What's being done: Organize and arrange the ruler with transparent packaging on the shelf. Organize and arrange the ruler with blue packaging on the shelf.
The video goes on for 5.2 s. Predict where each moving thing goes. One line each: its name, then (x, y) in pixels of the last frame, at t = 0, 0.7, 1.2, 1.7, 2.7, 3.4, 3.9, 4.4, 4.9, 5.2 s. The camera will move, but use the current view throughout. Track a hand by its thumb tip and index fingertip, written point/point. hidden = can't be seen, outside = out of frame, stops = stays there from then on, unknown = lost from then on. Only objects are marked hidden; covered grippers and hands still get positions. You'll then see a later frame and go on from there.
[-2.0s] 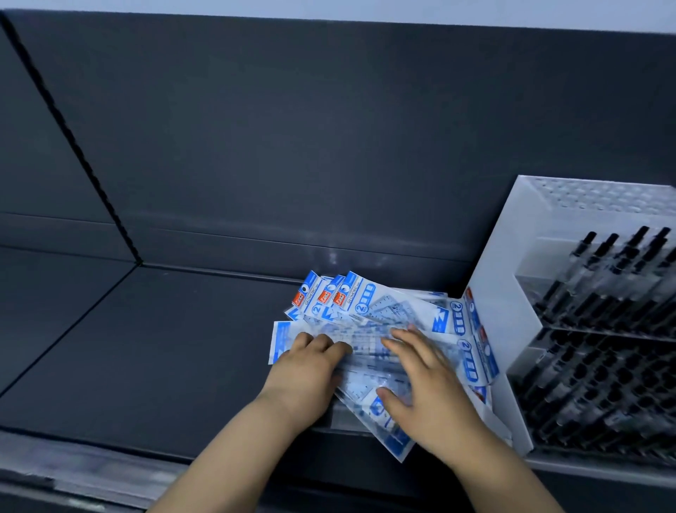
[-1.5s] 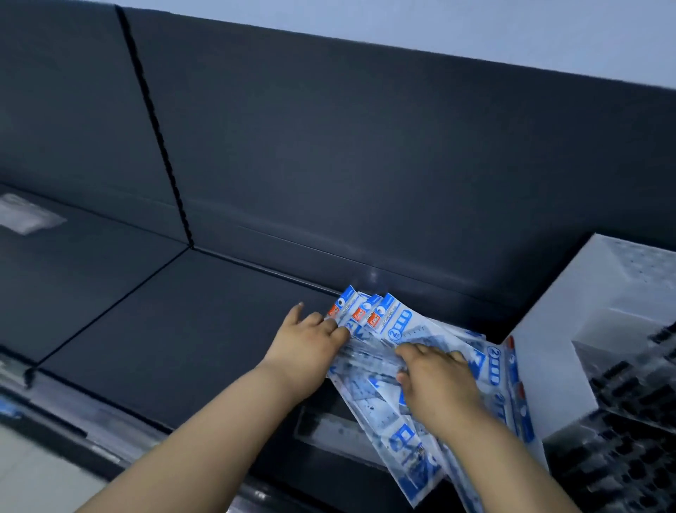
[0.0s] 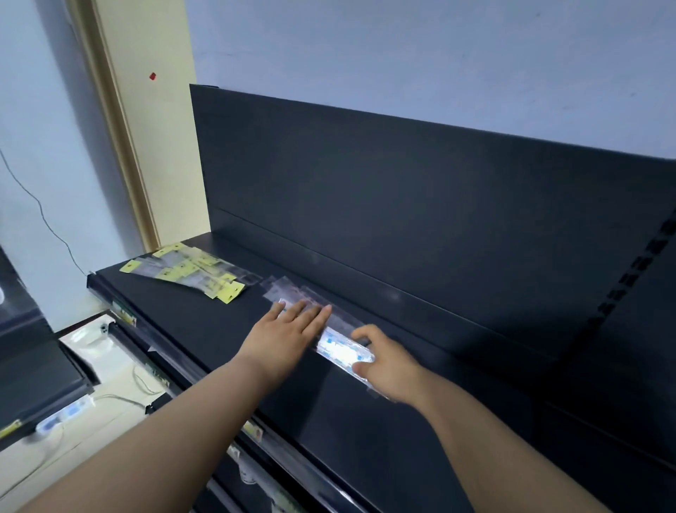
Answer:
bunch of rulers in transparent sleeves: (330, 343) (280, 322) (286, 328) (286, 328) (286, 328) hidden hidden hidden hidden hidden
left hand: (295, 335)/(329, 296) (273, 336)/(295, 312) (207, 285)/(233, 266) (211, 273)/(219, 255) (431, 429)/(462, 398) unknown
right hand: (355, 361)/(349, 337) (286, 338)/(299, 331) (231, 299)/(245, 276) (237, 290)/(257, 274) (447, 440)/(475, 407) unknown

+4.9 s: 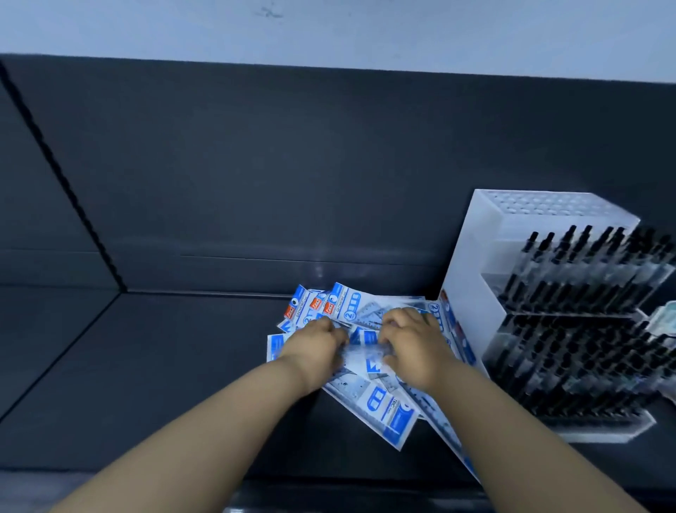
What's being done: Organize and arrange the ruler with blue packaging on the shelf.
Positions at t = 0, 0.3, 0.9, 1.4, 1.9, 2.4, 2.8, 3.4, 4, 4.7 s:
bunch of rulers in transparent sleeves: (359, 354) (355, 350) (348, 354) (349, 351) (352, 352) (348, 351) (345, 348) (338, 340) (339, 338) (342, 332)
left hand: (341, 354)/(345, 337) (333, 348)/(346, 317) (333, 353)/(351, 326) (338, 352)/(354, 320) (346, 348)/(365, 322) (340, 354)/(358, 326) (295, 344)/(305, 320) (288, 351)/(303, 334) (292, 342)/(299, 338) (307, 333)/(304, 309)
right hand: (379, 349)/(375, 333) (378, 349)/(371, 320) (402, 350)/(395, 315) (404, 346)/(403, 325) (392, 347)/(389, 344) (385, 340)/(394, 318) (398, 343)/(388, 339) (397, 337)/(383, 318) (372, 340)/(373, 323) (387, 334)/(368, 315)

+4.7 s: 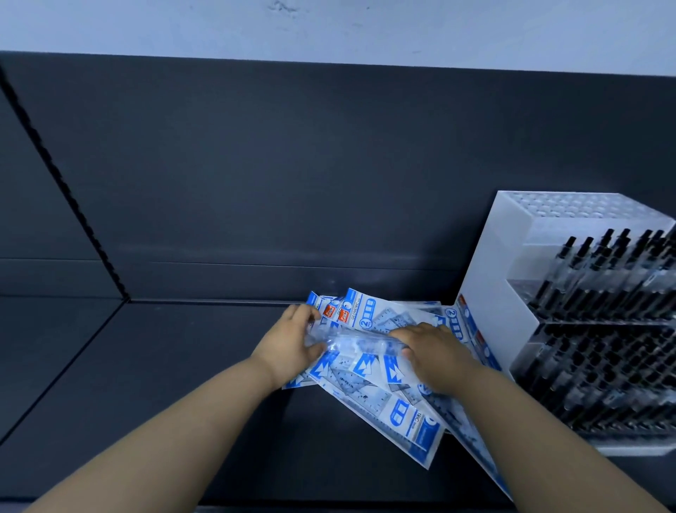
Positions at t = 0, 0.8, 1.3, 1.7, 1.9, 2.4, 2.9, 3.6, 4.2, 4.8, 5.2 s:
bunch of rulers in transparent sleeves: (357, 341) (323, 328) (33, 337) outside outside outside outside hidden hidden hidden hidden
stack of blue-packaged ruler sets: (378, 402) (378, 402) (378, 402) (378, 402) (378, 402) (378, 402) (378, 402) (378, 402) (378, 402) (389, 390) (372, 391)
left hand: (322, 343)/(319, 318) (305, 368)/(319, 314) outside/(20, 332) outside outside outside (64, 304)/(86, 270) (411, 422)/(425, 383) (390, 396)/(400, 361) (363, 379)/(359, 383) (347, 405)/(349, 372)
right hand: (407, 343)/(385, 324) (334, 330)/(327, 309) (14, 363)/(33, 321) outside outside outside (50, 316)/(85, 281) (429, 453)/(449, 407) (397, 387)/(412, 346) (416, 410)/(416, 359) (402, 384)/(402, 358)

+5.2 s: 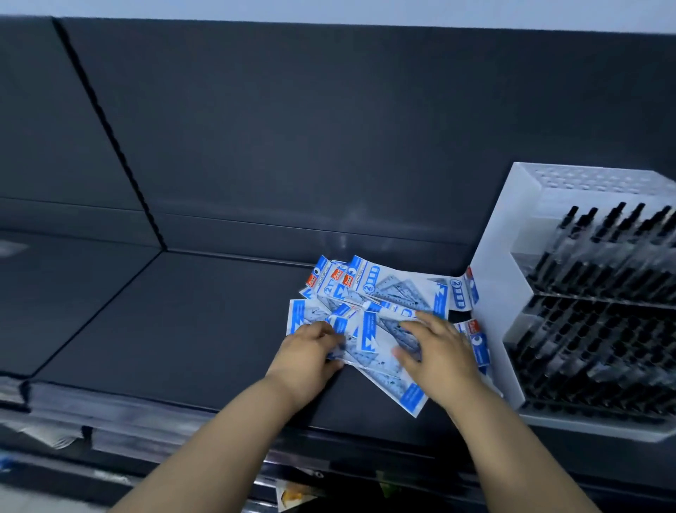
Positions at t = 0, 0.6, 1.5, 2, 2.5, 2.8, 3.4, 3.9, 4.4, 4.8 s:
stack of blue-packaged ruler sets: (370, 349) (371, 365) (372, 348) (373, 350) (369, 359) (368, 364) (353, 344) (366, 339) (365, 336) (340, 333)
left hand: (343, 355)/(349, 328) (337, 374)/(334, 380) (355, 361)/(368, 331) (368, 366)/(369, 319) (365, 375)/(368, 308) (367, 378)/(371, 311) (329, 389)/(337, 335) (360, 346)/(365, 315) (364, 344)/(372, 304) (326, 341)/(338, 299)
right hand: (397, 343)/(401, 321) (419, 321)/(417, 299) (426, 352)/(432, 333) (394, 348)/(406, 320) (397, 332)/(401, 304) (396, 340)/(383, 314) (411, 380)/(409, 338) (451, 319)/(429, 319) (386, 358)/(387, 318) (358, 354)/(370, 324)

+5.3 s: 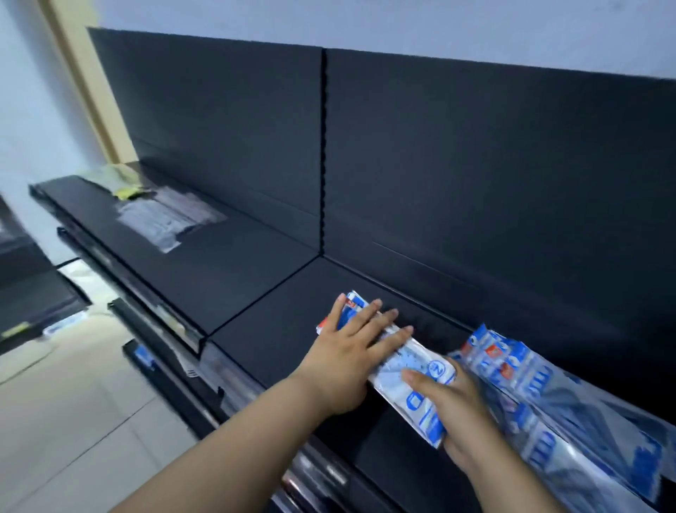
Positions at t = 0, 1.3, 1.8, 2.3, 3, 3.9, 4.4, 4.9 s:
stack of blue-packaged ruler sets: (389, 367) (267, 243) (260, 242) stops
stack of blue-packaged ruler sets: (555, 465) (555, 465) (555, 465) (555, 465) (555, 465) outside (512, 443) (496, 464)
few blue-packaged triangle ruler sets: (581, 407) (581, 407) (581, 407) (581, 407) (581, 407) (571, 410) (576, 407) (553, 400)
left hand: (364, 388)/(402, 335) (241, 244)/(267, 226) (240, 247)/(267, 225) (320, 390)/(364, 377) (558, 509)/(609, 488) outside/(575, 489) (536, 463)/(539, 451) (507, 483)/(543, 479)
right hand: (400, 378)/(406, 359) (274, 236)/(295, 228) (237, 239)/(270, 230) (326, 399)/(379, 404) outside (608, 468)/(613, 439) (594, 489)/(586, 467) (570, 431)/(603, 401)

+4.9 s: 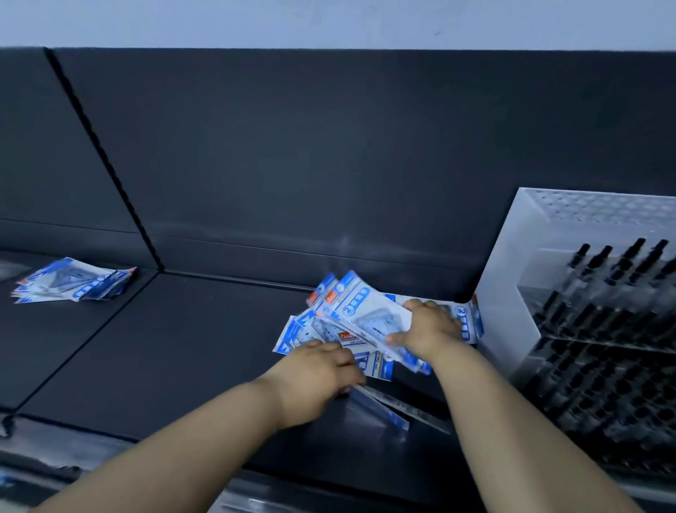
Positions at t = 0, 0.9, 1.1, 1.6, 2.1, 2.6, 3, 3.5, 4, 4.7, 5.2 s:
stack of blue-packaged ruler sets: (357, 389) (354, 377) (345, 371) (366, 355) (345, 352) (100, 361) (73, 364) (61, 356) outside outside outside
blue-packaged ruler set: hidden hidden hidden hidden hidden hidden hidden (145, 355) (68, 279) (32, 270) (19, 273)
left hand: (340, 399)/(362, 382) (324, 378)/(358, 358) (328, 358)/(348, 345) (361, 349)/(371, 329) (321, 371)/(341, 340) (45, 415)/(68, 376) (43, 382)/(63, 358) (26, 338)/(46, 323) outside outside/(31, 268) (12, 312)/(46, 281)
right hand: (387, 337)/(406, 305) (394, 320)/(401, 298) (398, 324)/(402, 297) (381, 369)/(386, 342) (367, 364)/(369, 343) (102, 379)/(107, 354) (48, 380)/(69, 361) (149, 345)/(158, 346) (83, 284)/(83, 276) (30, 268)/(61, 264) outside/(26, 279)

